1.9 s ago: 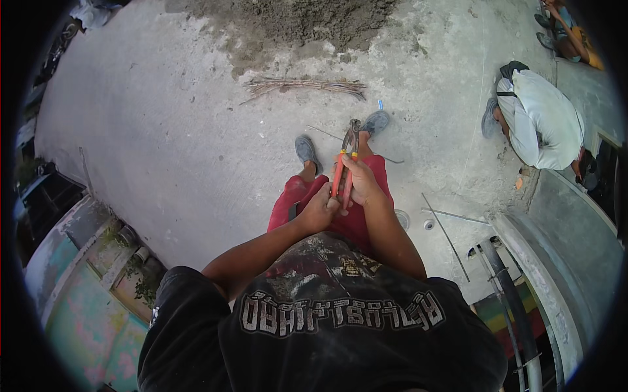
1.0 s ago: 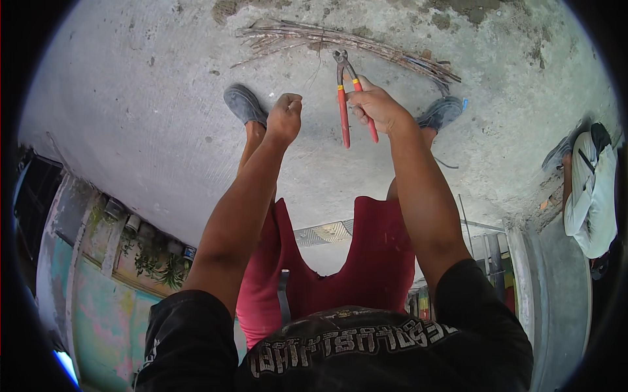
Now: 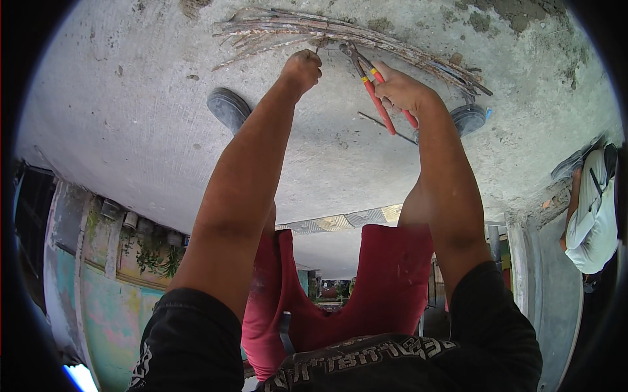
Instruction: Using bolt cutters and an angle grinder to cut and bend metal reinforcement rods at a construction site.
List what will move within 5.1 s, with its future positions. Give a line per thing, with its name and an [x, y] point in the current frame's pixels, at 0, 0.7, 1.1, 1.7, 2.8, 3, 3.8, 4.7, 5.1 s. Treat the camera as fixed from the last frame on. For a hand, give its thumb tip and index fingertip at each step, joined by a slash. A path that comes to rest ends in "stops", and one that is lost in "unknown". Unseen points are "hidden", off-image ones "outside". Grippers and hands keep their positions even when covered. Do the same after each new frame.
red-handled pincers: [376, 83] [352, 82] [344, 78] [346, 78] [341, 85] [339, 92] [357, 82] [347, 86] [348, 84]
left hand: [322, 59]/[319, 64] [326, 61]/[320, 67] [330, 56]/[325, 67] [332, 55]/[337, 61] [323, 48]/[333, 64] [334, 53]/[345, 73] [331, 54]/[313, 47] [284, 51]/[334, 53] [324, 58]/[355, 66]
right hand: [380, 95]/[370, 67] [356, 99]/[349, 74] [351, 101]/[347, 69] [347, 94]/[342, 64] [336, 81]/[327, 82] [335, 75]/[324, 75] [360, 103]/[356, 102] [368, 88]/[334, 97] [361, 90]/[333, 99]

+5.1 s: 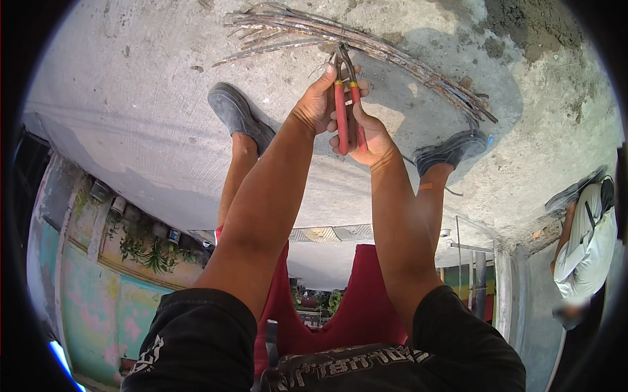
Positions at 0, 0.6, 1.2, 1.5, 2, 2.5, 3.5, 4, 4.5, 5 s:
red-handled pincers: [346, 93] [342, 81] [350, 85] [373, 79] [351, 90] [361, 96] [327, 94] [362, 95] [327, 85] [408, 130]
left hand: [325, 63]/[355, 74] [334, 80]/[335, 76] [354, 78]/[363, 82] [384, 90]/[383, 88] [311, 46]/[343, 68] [362, 54]/[365, 66] [350, 61]/[351, 66] [355, 55]/[353, 60] [315, 71]/[320, 74] [408, 110]/[409, 126]
right hand: [360, 100]/[328, 108] [345, 103]/[332, 107] [340, 132]/[366, 102] [381, 100]/[392, 82] [362, 124]/[334, 111] [339, 134]/[368, 108] [294, 118]/[324, 104] [360, 129]/[356, 93] [303, 149]/[330, 105] [403, 172]/[428, 162]

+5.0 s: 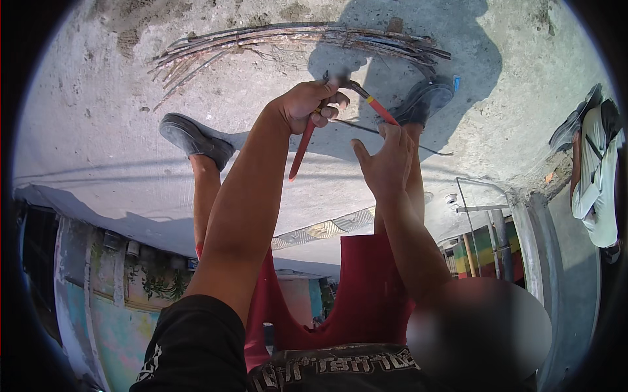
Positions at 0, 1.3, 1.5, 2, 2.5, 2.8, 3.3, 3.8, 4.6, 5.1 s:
red-handled pincers: [345, 98] [357, 74] [356, 76] [372, 87] [367, 92] [360, 94] [372, 89] [373, 80] [374, 87] [376, 91]
left hand: [336, 76]/[346, 93] [341, 52]/[359, 63] [341, 46]/[365, 55] [345, 47]/[365, 56] [364, 67]/[364, 77] [364, 64]/[369, 74] [376, 63]/[378, 71] [388, 76]/[380, 85] [391, 92]/[378, 84] [377, 61]/[378, 72]
right hand: [357, 145]/[382, 125] [390, 94]/[394, 96] [390, 97]/[396, 102] [382, 107]/[395, 106] [376, 131]/[359, 117] [379, 121]/[358, 120] [377, 122]/[382, 112] [405, 103]/[384, 111] [393, 135]/[374, 127] [373, 129]/[395, 107]

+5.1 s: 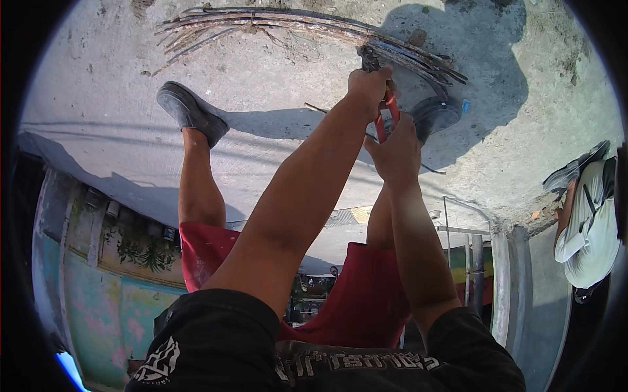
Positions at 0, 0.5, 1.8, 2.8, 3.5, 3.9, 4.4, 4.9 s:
red-handled pincers: [386, 101] [386, 92] [365, 80] [495, 230] [533, 207] stops
wire-tied bundle of rusty rebar: [316, 24] [316, 24] [316, 24] [316, 24] [316, 24] [319, 32] [328, 52] [278, 376]
left hand: [393, 70]/[391, 80] [389, 79]/[378, 86] [351, 69]/[355, 77] [346, 136]/[346, 133] [218, 73]/[214, 28] [269, 34]/[270, 8] [249, 52]/[259, 24] outside
right hand: [373, 136]/[400, 119] [391, 133]/[398, 113] [400, 108]/[415, 101] [512, 236]/[500, 246] [358, 68]/[394, 36] [383, 58]/[387, 40] [408, 96]/[413, 73] outside

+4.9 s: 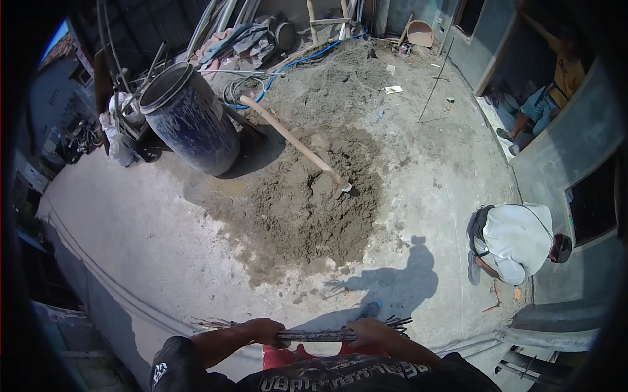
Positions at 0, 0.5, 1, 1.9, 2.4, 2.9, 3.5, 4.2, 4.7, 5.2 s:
wire-tied bundle of rusty rebar: [309, 335] [323, 278] [280, 266] [170, 277] [114, 223] [98, 174] [100, 132] [116, 62] [113, 75] [113, 75]
left hand: [283, 349]/[282, 336] [304, 309]/[292, 309] [289, 303]/[275, 310] [156, 298]/[151, 302] [103, 231]/[100, 230] [83, 172]/[82, 170] [79, 137]/[79, 133] [81, 141]/[82, 142] [91, 138]/[92, 139] [89, 137]/[91, 138]
right hand: [352, 345]/[351, 329] [369, 257]/[356, 229] [449, 252]/[447, 249] [214, 211]/[219, 211] [98, 197]/[95, 197] [92, 159]/[91, 157] [95, 121]/[95, 121] [119, 60]/[117, 56] [120, 50]/[119, 47] [109, 57]/[109, 54]

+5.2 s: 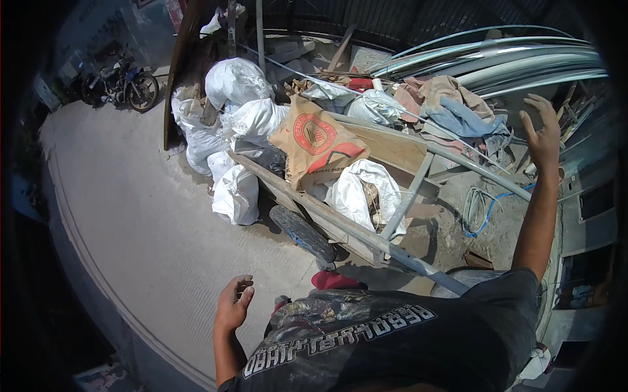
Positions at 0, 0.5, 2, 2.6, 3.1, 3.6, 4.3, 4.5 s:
left hand: [251, 290]/[248, 280] [325, 327]/[329, 320] [508, 343]/[506, 341] [479, 368]/[476, 368] [514, 368]/[512, 367] [502, 384]/[500, 385] outside outside
right hand: [525, 113]/[528, 100] [385, 374]/[379, 371] outside outside outside outside outside outside

